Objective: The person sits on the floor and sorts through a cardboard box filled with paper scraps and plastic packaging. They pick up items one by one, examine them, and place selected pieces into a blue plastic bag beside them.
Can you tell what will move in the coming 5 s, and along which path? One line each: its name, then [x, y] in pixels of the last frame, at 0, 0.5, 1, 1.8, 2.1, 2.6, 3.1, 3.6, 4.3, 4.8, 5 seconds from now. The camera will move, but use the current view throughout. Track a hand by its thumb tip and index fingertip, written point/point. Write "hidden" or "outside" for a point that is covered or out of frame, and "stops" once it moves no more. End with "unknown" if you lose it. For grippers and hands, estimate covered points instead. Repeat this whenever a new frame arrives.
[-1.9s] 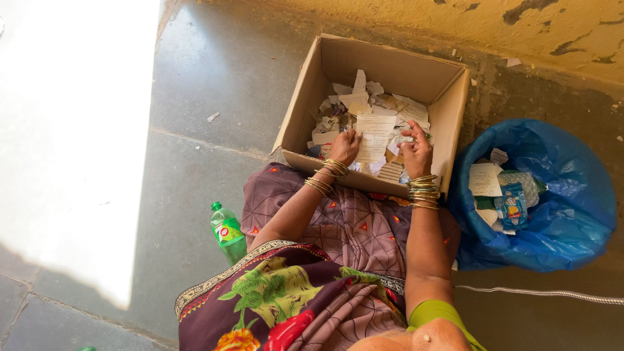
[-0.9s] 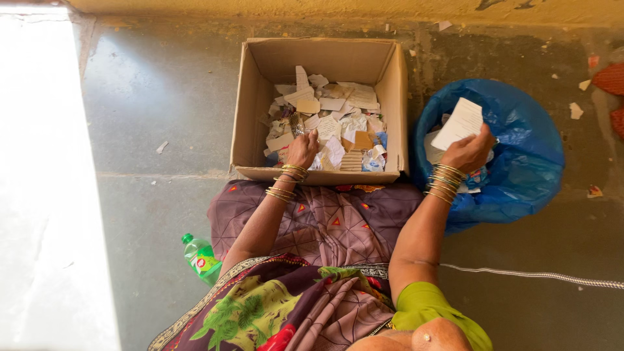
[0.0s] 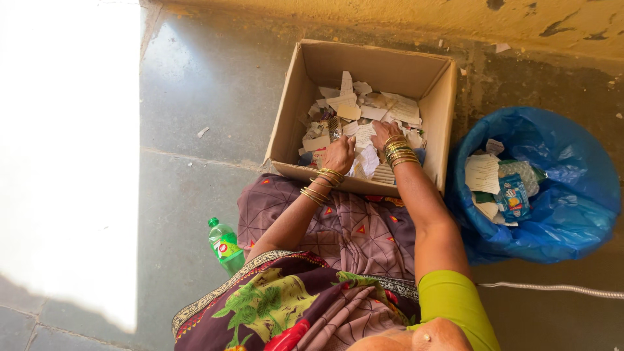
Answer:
large torn handwritten paper: [365, 135] [370, 131] [378, 139] [381, 133] [423, 126] [488, 167] stops
small white paper scrap: [369, 160] [369, 160] [369, 160] [369, 160] [369, 160] [369, 160] [369, 160] [360, 148] [370, 140] [369, 136] [366, 141]
left hand: [353, 138]/[347, 146] [354, 141]/[350, 139] [364, 141]/[365, 135] [349, 130]/[345, 136] [355, 136]/[348, 138] [351, 136]/[348, 136] [348, 136]/[345, 137] [351, 137]/[347, 140] [360, 141]/[359, 138] [368, 143]/[356, 132] [353, 139]/[351, 131]
right hand: [372, 139]/[375, 123] [383, 119]/[380, 117] [397, 140]/[396, 137] [390, 133]/[390, 130] [443, 129]/[447, 121] [516, 158]/[547, 149] [369, 155]/[363, 136] [364, 162]/[363, 153] [381, 134]/[378, 131] stops

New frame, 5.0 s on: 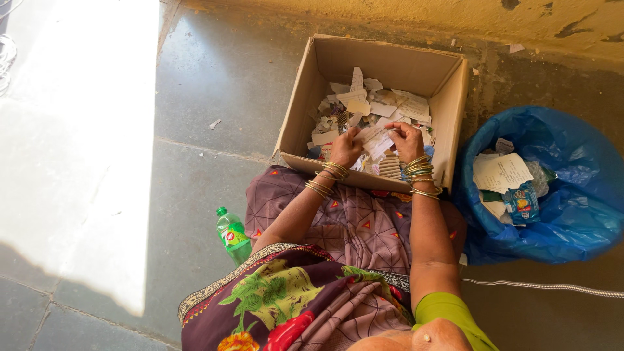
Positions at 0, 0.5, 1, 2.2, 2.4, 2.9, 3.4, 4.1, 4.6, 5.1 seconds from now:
small white paper scrap: [375, 140] [364, 135] [511, 140] [513, 161] [513, 161] [513, 161] [513, 161] [513, 161] hidden hidden
flat brown cardboard piece: [411, 153] [411, 153] [411, 153] [409, 140] [408, 138] [383, 145] [365, 134] [388, 129] [441, 147] [499, 166]
left hand: [362, 138]/[361, 130] [349, 133]/[352, 127] [355, 132]/[355, 126] [363, 139]/[362, 133] [368, 141]/[364, 129] [372, 149]/[378, 135] [356, 133]/[349, 117] [354, 125]/[353, 121] [358, 125]/[356, 121] [362, 132]/[357, 124]
right hand: [390, 133]/[387, 128] [379, 138]/[379, 134] [523, 150]/[522, 139] [401, 159]/[400, 156] [419, 130]/[419, 125] [395, 140]/[388, 135] [380, 153]/[373, 135] [397, 130]/[396, 124] [496, 138]/[505, 135] [387, 168]/[375, 163]

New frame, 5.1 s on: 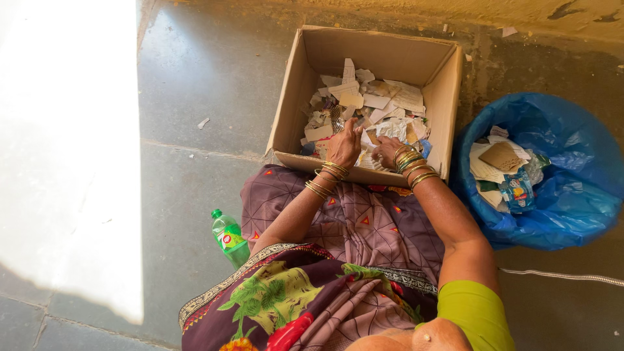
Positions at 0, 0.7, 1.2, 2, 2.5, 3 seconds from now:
corrugated cardboard piece: [386, 151] [383, 137] [377, 128] [385, 129] [437, 113] [533, 155]
left hand: [361, 128]/[355, 120] [367, 150]/[374, 118] [357, 128]/[354, 126] [360, 129]/[361, 125] [354, 138]/[358, 125] [357, 136]/[358, 119]
right hand: [387, 162]/[374, 158] [393, 134]/[390, 120] [384, 136]/[382, 114] [387, 135]/[381, 128] [454, 120]/[459, 106] [455, 129]/[454, 107]

